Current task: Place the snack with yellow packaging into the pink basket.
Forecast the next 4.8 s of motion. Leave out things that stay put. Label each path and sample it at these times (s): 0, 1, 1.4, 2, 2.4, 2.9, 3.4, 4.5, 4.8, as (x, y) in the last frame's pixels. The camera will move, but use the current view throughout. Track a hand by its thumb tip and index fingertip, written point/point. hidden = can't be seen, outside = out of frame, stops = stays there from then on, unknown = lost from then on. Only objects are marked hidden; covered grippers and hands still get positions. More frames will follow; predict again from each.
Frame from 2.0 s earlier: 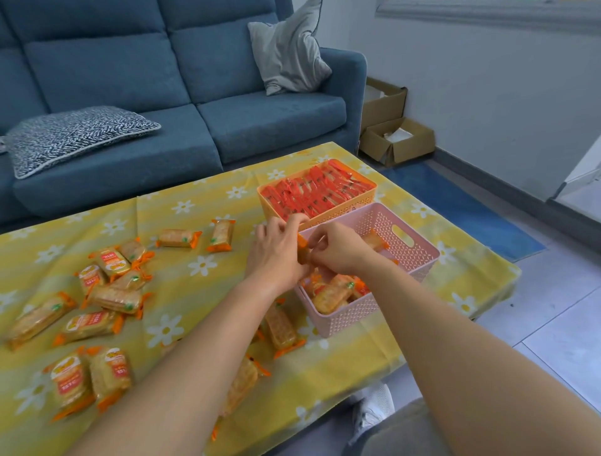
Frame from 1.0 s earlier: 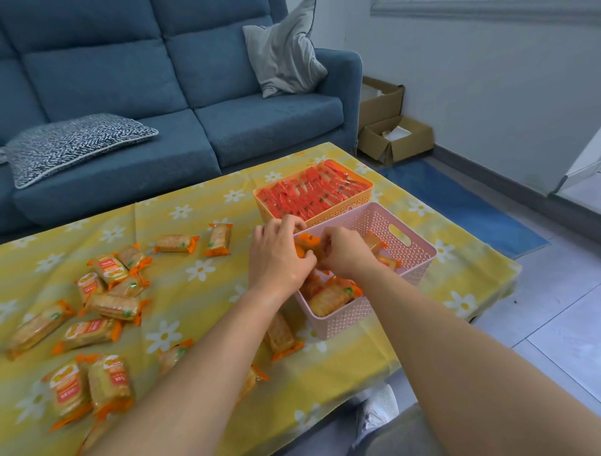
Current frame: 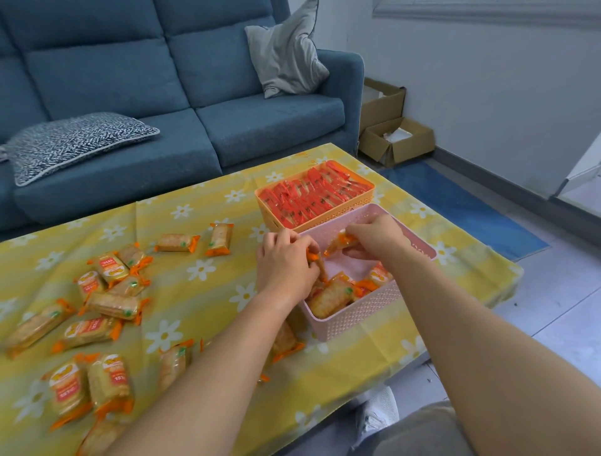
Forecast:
left hand: (314, 258)/(316, 247) (307, 248)/(316, 225) (315, 253)/(329, 237) (329, 259)/(341, 229) (329, 263)/(341, 234) (340, 267)/(347, 228) (335, 268)/(347, 232) (331, 257)/(343, 228) (328, 237)/(337, 224)
right hand: (354, 235)/(351, 244) (328, 298)/(356, 280) (352, 258)/(360, 256) (369, 235)/(364, 241) (373, 268)/(379, 256) (357, 245)/(352, 224) (337, 288)/(350, 274) (370, 238)/(370, 239) (314, 304)/(328, 294)

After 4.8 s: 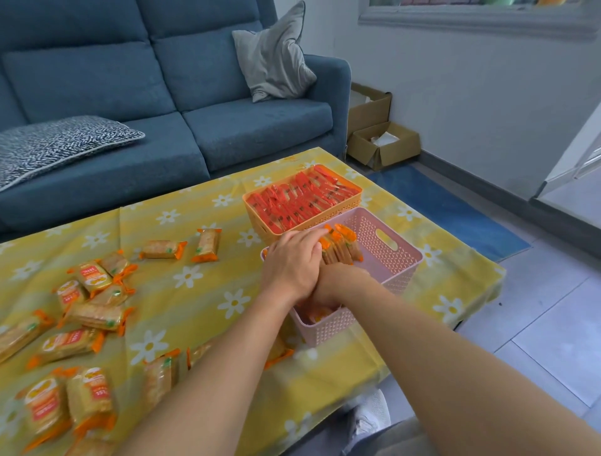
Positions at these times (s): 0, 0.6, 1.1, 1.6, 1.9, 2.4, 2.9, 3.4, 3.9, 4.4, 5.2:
bunch of yellow snack packs: hidden hidden hidden (219, 401) (198, 417) (173, 361) (210, 326) (194, 336) (53, 396) (54, 361) (344, 279)
yellow snack pack with orange ends: (161, 378) (161, 378) (161, 378) (161, 378) (161, 378) (161, 378) (164, 356) (164, 358) (40, 388) (48, 344) hidden
yellow snack pack with orange ends: (90, 400) (90, 400) (90, 400) (90, 400) (90, 400) (90, 400) (90, 400) (90, 400) (82, 390) (81, 347) hidden
yellow snack pack with orange ends: (45, 407) (45, 407) (45, 407) (45, 407) (45, 407) (45, 407) (45, 407) (45, 407) (52, 407) (67, 364) hidden
left hand: (316, 242)/(325, 228) (342, 246)/(349, 219) (324, 247)/(332, 215) (190, 366)/(194, 334) (170, 449)/(183, 378) outside/(135, 409) (161, 373)/(162, 340) (152, 387)/(138, 343) (36, 412)/(17, 404) (36, 372)/(37, 338) (287, 270)/(257, 260)
right hand: (303, 308)/(316, 298) (373, 232)/(369, 227) (356, 237)/(361, 219) (230, 325)/(215, 304) (226, 423)/(212, 360) (182, 362)/(195, 343) (210, 342)/(232, 309) (217, 346)/(215, 315) (81, 384)/(92, 373) (56, 352)/(78, 337) (390, 225)/(406, 216)

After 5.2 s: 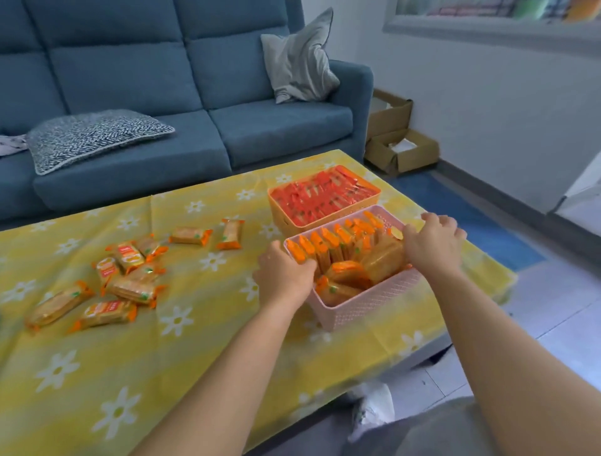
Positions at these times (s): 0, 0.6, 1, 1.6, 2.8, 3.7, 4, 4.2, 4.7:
pink perforated basket: (355, 270) (278, 303) (229, 328) stops
left hand: (309, 259)/(281, 248) (197, 302)/(197, 319) (181, 315)/(180, 296) (172, 311)/(171, 293) (189, 326)/(181, 299) (159, 320)/(165, 299) (192, 343)/(194, 285) (197, 349)/(204, 295) (214, 343)/(200, 312)
right hand: (408, 224)/(423, 217) (331, 252)/(344, 273) (245, 338)/(260, 318) (242, 284)/(251, 285) (202, 347)/(211, 334) (221, 331)/(239, 326) (199, 335)/(210, 319) (212, 331)/(219, 326) (226, 311)/(218, 297)

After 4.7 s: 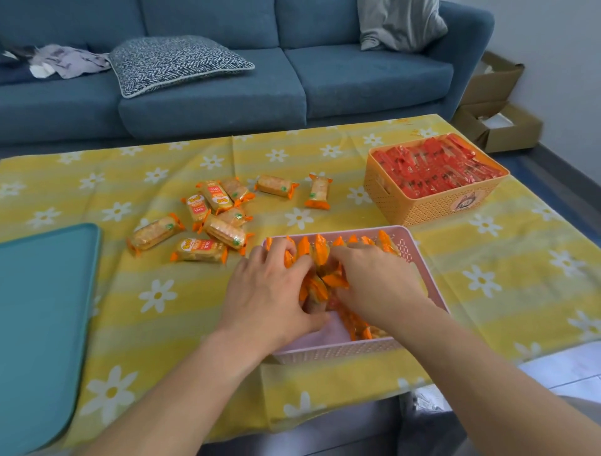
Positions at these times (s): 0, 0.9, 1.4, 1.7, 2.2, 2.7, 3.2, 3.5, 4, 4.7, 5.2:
left hand: (329, 311)/(308, 273) (318, 303)/(322, 286) (326, 303)/(327, 292) (327, 302)/(329, 287) (348, 304)/(347, 282) (337, 298)/(345, 288) (335, 294)/(345, 281) (332, 283)/(338, 277) (324, 292)/(337, 269) (332, 324)/(348, 249) (320, 302)/(352, 259)
right hand: (336, 278)/(327, 261) (382, 284)/(369, 281) (375, 297)/(352, 283) (356, 295)/(353, 281) (364, 280)/(346, 260) (347, 324)/(369, 314) (353, 307)/(368, 297) (381, 290)/(392, 302) (392, 289)/(392, 298) (366, 296)/(362, 276) (362, 306)/(366, 300)

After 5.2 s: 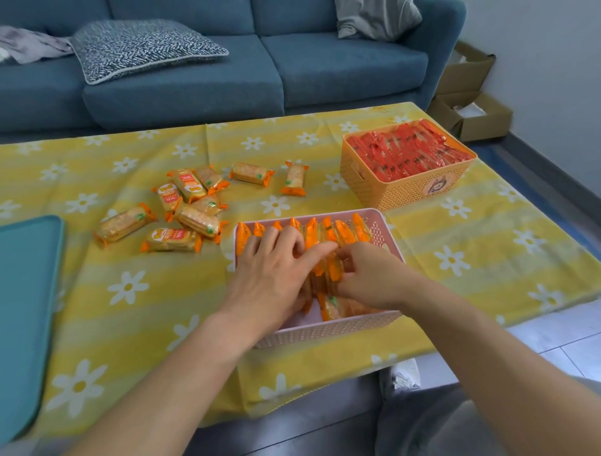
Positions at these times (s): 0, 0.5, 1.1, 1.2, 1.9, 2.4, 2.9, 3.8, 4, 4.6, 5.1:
yellow snack pack with orange ends: (295, 178) (295, 178) (295, 178) (295, 178) (295, 178) (295, 178) (294, 186) (241, 197) (224, 208) (268, 171) hidden
yellow snack pack with orange ends: (251, 173) (251, 173) (251, 173) (251, 173) (251, 173) (251, 173) (251, 173) (221, 188) (209, 206) (239, 173) hidden
yellow snack pack with orange ends: (199, 221) (199, 221) (199, 221) (199, 221) (199, 221) (199, 221) (202, 214) (169, 210) (176, 217) (219, 175) hidden
yellow snack pack with orange ends: (172, 240) (172, 240) (172, 240) (172, 240) (172, 240) (177, 241) (169, 228) (157, 208) (163, 216) (209, 174) hidden
left hand: (295, 286)/(325, 241) (299, 290)/(326, 257) (301, 290)/(325, 258) (302, 289)/(325, 258) (309, 270)/(322, 231) (177, 256)/(182, 226) (208, 232)/(209, 206) (176, 201)/(170, 210) (180, 203)/(184, 210) (244, 168)/(243, 174) (319, 271)/(256, 181)
right hand: (335, 287)/(339, 281) (352, 303)/(355, 292) (359, 300)/(364, 295) (355, 295)/(357, 294) (364, 297)/(375, 290) (275, 202)/(282, 205) (280, 186)/(290, 178) (216, 196)/(224, 195) (201, 205)/(201, 203) (214, 124)/(234, 142) (290, 257)/(334, 179)

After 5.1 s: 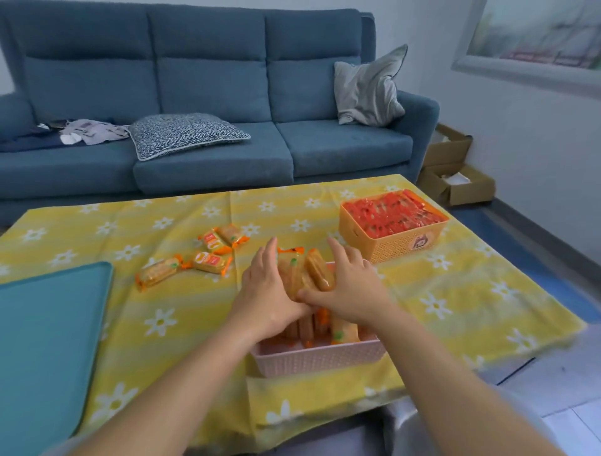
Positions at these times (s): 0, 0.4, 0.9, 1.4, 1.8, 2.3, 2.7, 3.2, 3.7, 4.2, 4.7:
left hand: (318, 305)/(272, 236) (294, 275)/(268, 246) (282, 287)/(283, 243) (261, 335)/(265, 305) (274, 320)/(267, 321) (290, 319)/(280, 303) (287, 334)/(294, 308) (281, 338)/(287, 328) (277, 322)/(286, 300) (284, 329)/(299, 333) (281, 324)/(297, 328)
right hand: (296, 292)/(330, 236) (347, 247)/(347, 241) (284, 274)/(283, 255) (307, 278)/(311, 266) (305, 277)/(311, 271) (310, 306)/(295, 292) (314, 278)/(314, 270) (310, 258)/(313, 236) (286, 335)/(304, 315) (356, 325)/(326, 328) (341, 308)/(335, 310)

